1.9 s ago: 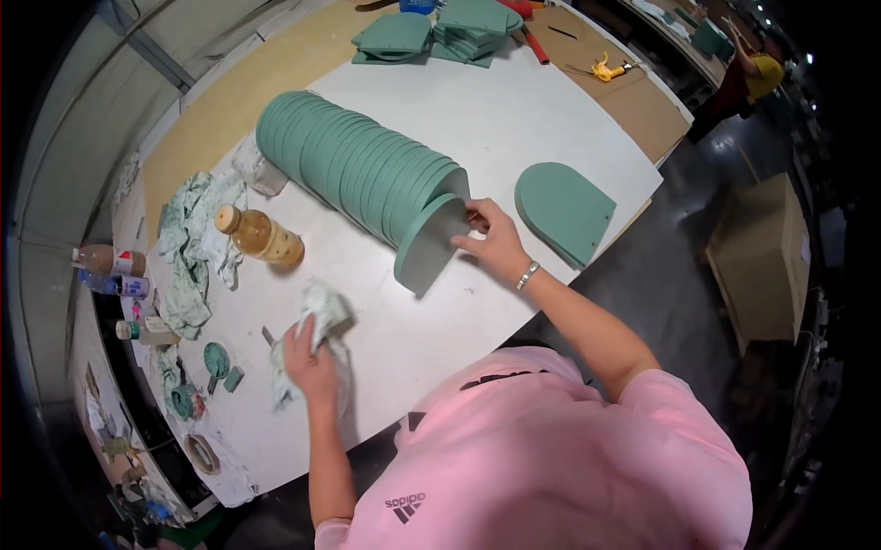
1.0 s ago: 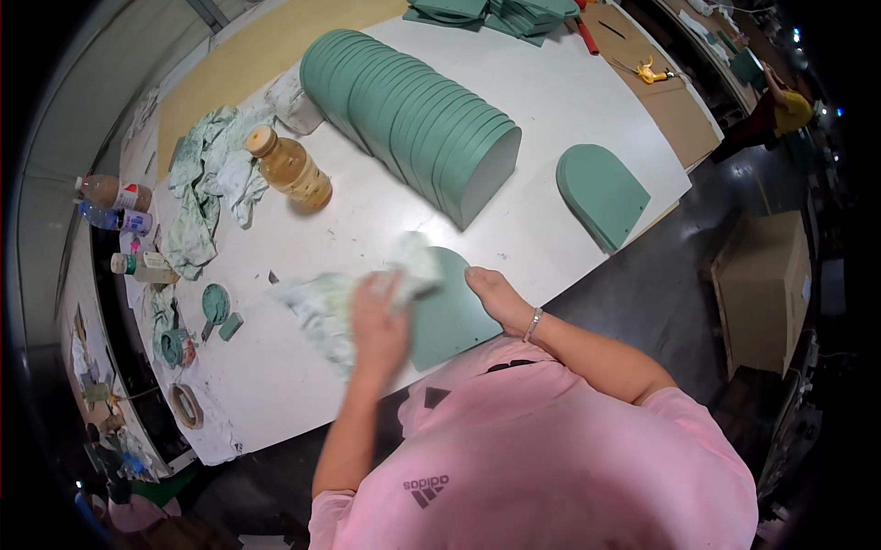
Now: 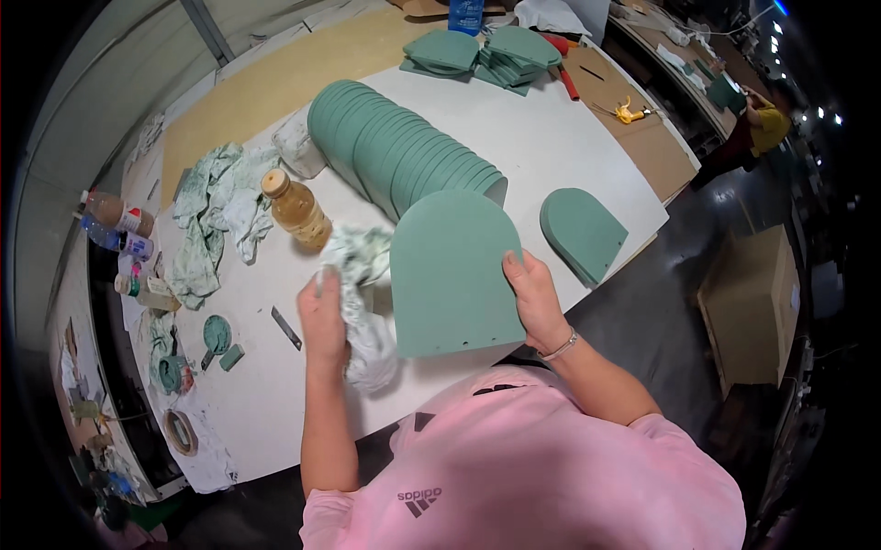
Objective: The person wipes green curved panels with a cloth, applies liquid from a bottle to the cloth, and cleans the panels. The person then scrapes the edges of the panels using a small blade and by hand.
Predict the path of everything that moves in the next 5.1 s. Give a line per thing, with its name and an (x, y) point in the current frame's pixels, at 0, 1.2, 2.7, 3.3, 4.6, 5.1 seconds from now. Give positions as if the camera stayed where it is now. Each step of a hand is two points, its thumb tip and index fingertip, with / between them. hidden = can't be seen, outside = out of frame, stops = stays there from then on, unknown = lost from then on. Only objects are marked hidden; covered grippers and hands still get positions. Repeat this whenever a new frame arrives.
green arched panel: (456, 275) (459, 302) (460, 337) (461, 338) (450, 346) (451, 348)
green-stained white cloth: (361, 302) (397, 297) (339, 352) stops
small metal blade: (286, 327) (286, 327) (279, 312) (279, 306) (478, 321) (462, 304)
left hand: (324, 269)/(347, 266) (395, 270)/(406, 273) (305, 326)/(298, 331) (279, 319)/(272, 313) (464, 327)/(471, 320) (451, 313)/(460, 306)
right hand: (501, 253)/(480, 252) (493, 308)/(468, 286) (489, 327)/(469, 316) (490, 331)/(479, 324) (480, 370)/(479, 384) (477, 367)/(477, 379)

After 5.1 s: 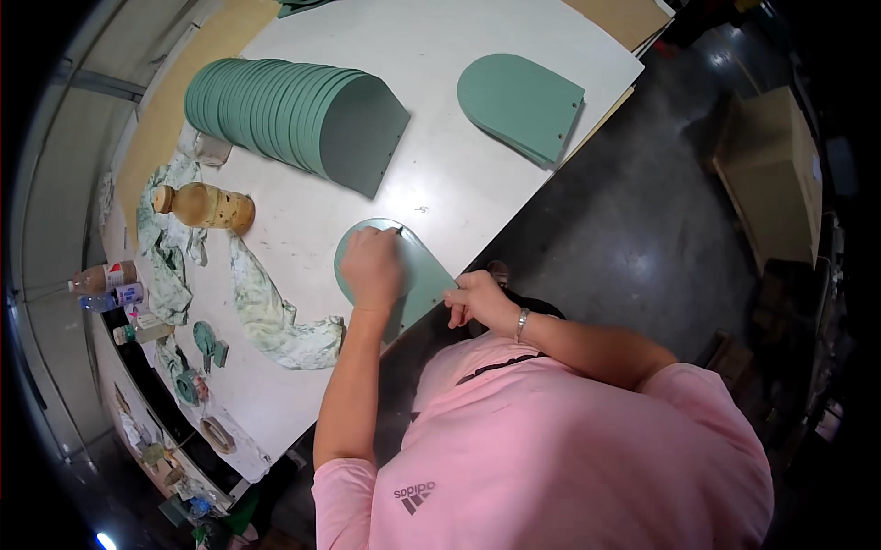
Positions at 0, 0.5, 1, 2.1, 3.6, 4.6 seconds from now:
green arched panel: (409, 279) (407, 279) (384, 260) (385, 253) (400, 268) (352, 264)
green-stained white cloth: (273, 316) (273, 316) (273, 316) (273, 316) (273, 316) (397, 279)
small metal blade: (398, 231) (394, 228) (434, 266) hidden (374, 291) (265, 279)
left hand: (391, 243)/(396, 234) (386, 238)/(390, 230) (428, 281)/(434, 270) (417, 265)/(424, 252) (367, 303)/(368, 290) (420, 301)/(417, 272)
right hand: (443, 294)/(448, 307) (444, 293)/(450, 307) (445, 291)/(451, 305) (446, 293)/(453, 308) (455, 287)/(461, 300) (418, 301)/(413, 270)

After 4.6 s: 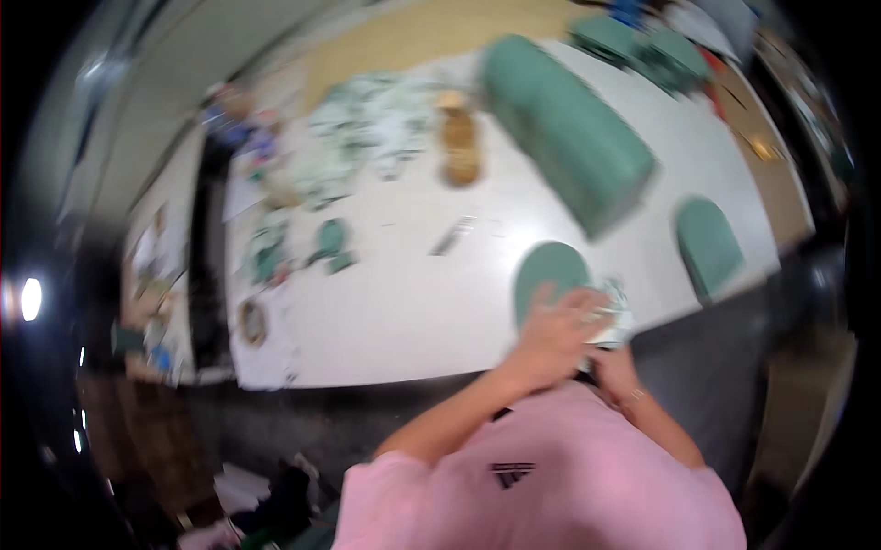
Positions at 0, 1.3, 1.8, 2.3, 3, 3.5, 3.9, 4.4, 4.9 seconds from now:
green arched panel: (553, 279) (584, 288) (694, 265) (703, 251) (709, 250) (718, 252) stops
green arched panel: (622, 199) (622, 199) (622, 199) (622, 199) (622, 199) (621, 204) (614, 279) (618, 328) (655, 345)
green-stained white cloth: (606, 313) (494, 301) (499, 314) (561, 328) (633, 319) (491, 298) (552, 249) (622, 253) (658, 265)
left hand: (591, 340)/(606, 318) (510, 238)/(519, 249) (507, 253)/(513, 262) (593, 288)/(590, 286) (666, 289)/(661, 275) (488, 246)/(477, 235) (565, 248)/(559, 214) (605, 262)/(616, 230) (652, 297)/(662, 257)
right hand: (582, 339)/(586, 314) (640, 280)/(619, 277) (730, 240)/(727, 237) (724, 223)/(723, 220) (703, 219)/(716, 204) (627, 204)/(642, 177) (630, 268)/(623, 261) (616, 281)/(618, 264) (643, 273)/(615, 260)

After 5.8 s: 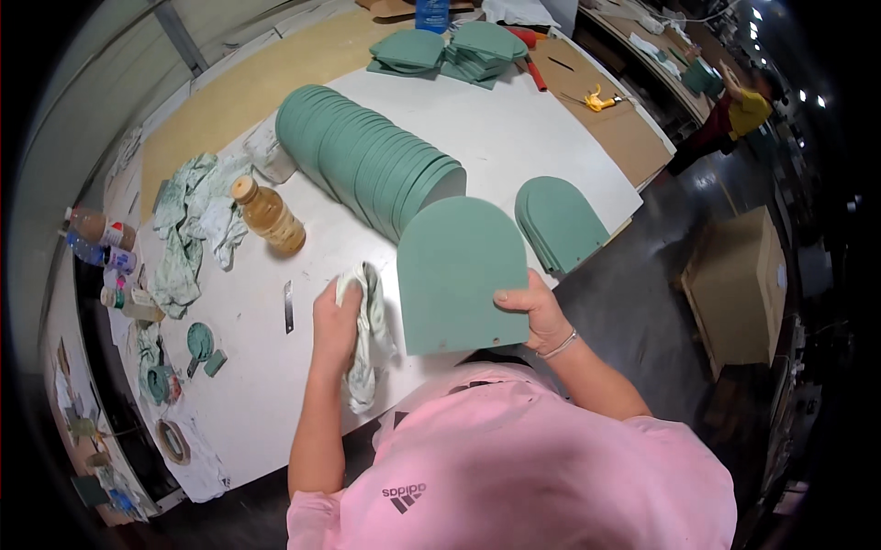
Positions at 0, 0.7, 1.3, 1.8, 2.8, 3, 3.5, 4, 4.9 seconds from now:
green arched panel: (461, 276) (436, 304) (457, 308) (458, 330) (419, 344) (429, 342) (425, 342) (420, 343) (437, 353)
green-stained white cloth: (366, 330) (375, 343) (250, 385) (250, 393) stops
small metal blade: (289, 307) (289, 307) (289, 307) (291, 294) (471, 315) (445, 305) (439, 312) stops
left hand: (368, 290)/(371, 281) (382, 297)/(385, 281) (271, 330)/(242, 322) (290, 311)/(284, 304) (449, 331)/(459, 313) (446, 328)/(455, 313) (437, 323)/(442, 309) (448, 327)/(454, 318) (430, 326)/(435, 318)
right hand: (494, 295)/(475, 273) (476, 290)/(461, 285) (481, 286)/(474, 279) (489, 323)/(485, 317) (460, 367)/(453, 371) (459, 365)/(451, 367) (455, 359)/(448, 360) (459, 360)/(450, 360) (459, 362)/(456, 365)

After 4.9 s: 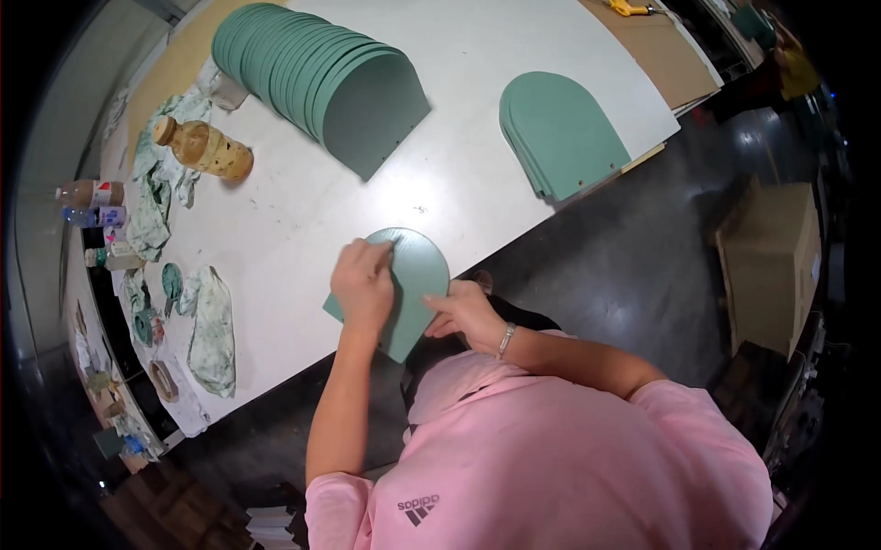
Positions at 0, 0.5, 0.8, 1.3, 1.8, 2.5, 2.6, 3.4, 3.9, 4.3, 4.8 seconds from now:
small metal blade: (395, 241) (436, 256) hidden hidden hidden (396, 236) (410, 247) (443, 279) (442, 286) (409, 255) (413, 257)
left hand: (388, 258)/(392, 249) (417, 265)/(429, 256) (424, 277)/(436, 266) (419, 279)/(430, 270) (420, 270)/(430, 261) (385, 255)/(391, 243) (396, 263)/(408, 250) (417, 285)/(429, 274) (415, 291)/(429, 280) (402, 280)/(413, 262) (405, 281)/(414, 266)

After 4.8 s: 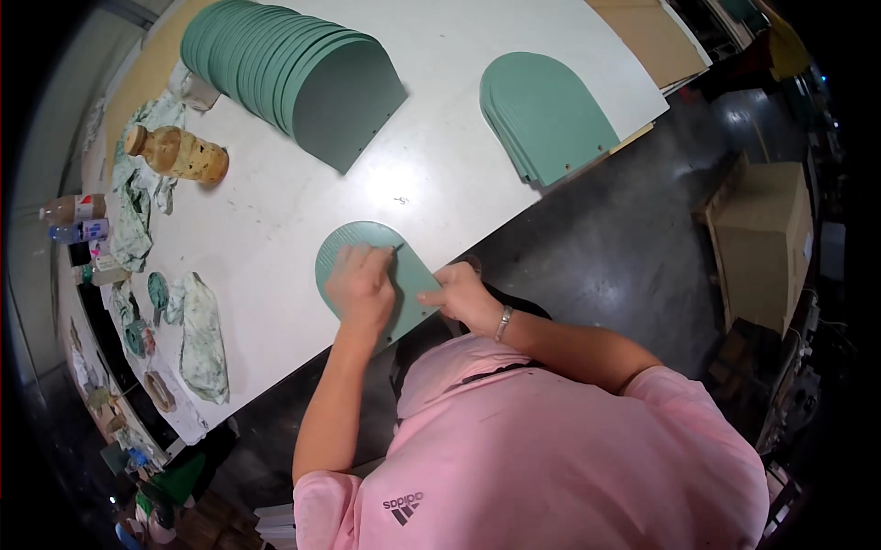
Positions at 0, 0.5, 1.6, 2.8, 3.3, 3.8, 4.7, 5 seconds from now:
green arched panel: (385, 282) (381, 280) (376, 282) (378, 283) (387, 277) (376, 263) (317, 281) (317, 281)
green-stained white cloth: (202, 337) (202, 337) (202, 337) (202, 337) (202, 337) (210, 317) (210, 292) (220, 286)
small metal blade: (396, 247) (393, 246) (375, 312) (271, 246) (262, 275) (257, 294) (257, 294) hidden
bottle of amber liquid: (179, 154) (179, 154) (179, 154) (179, 154) (179, 154) (179, 154) (187, 194) (204, 270)
left hand: (389, 273)/(397, 257) (390, 268)/(400, 260) (336, 314)/(344, 305) (271, 262)/(269, 252) (270, 271)/(259, 251) (218, 328)/(201, 307) (194, 276)/(199, 261) (197, 262)/(205, 245)
right hand: (417, 296)/(416, 295) (416, 295)/(417, 295) (423, 286)/(427, 298) (426, 289)/(426, 297) (415, 231)/(418, 239) (400, 217)/(407, 209) (218, 220)/(206, 173) (241, 296)/(217, 255)

